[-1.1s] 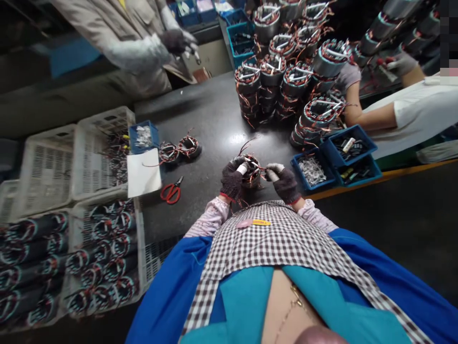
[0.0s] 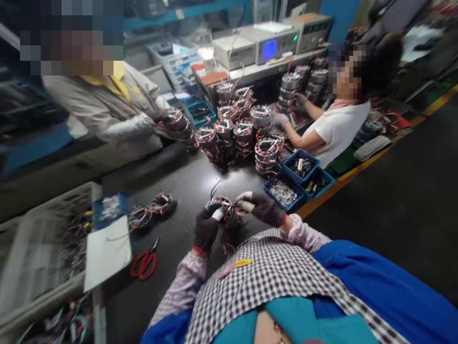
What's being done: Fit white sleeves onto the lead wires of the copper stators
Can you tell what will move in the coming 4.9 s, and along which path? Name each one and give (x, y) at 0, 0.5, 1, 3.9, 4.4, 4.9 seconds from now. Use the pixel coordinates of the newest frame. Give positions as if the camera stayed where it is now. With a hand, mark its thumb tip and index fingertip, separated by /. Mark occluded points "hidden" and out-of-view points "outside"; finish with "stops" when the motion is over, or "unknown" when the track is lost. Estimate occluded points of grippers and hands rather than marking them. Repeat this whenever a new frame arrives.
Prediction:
copper-wound stator with lead wires: (226, 211) (223, 209) (223, 207) hidden (215, 218) (223, 214)
left hand: (225, 202)/(222, 201) (214, 201)/(212, 199) (218, 200)/(214, 200) unknown
right hand: (235, 202)/(235, 205) (245, 204)/(244, 203) (238, 204)/(236, 197) (243, 206)/(240, 207) (236, 212)/(232, 213) (228, 207)/(228, 202)

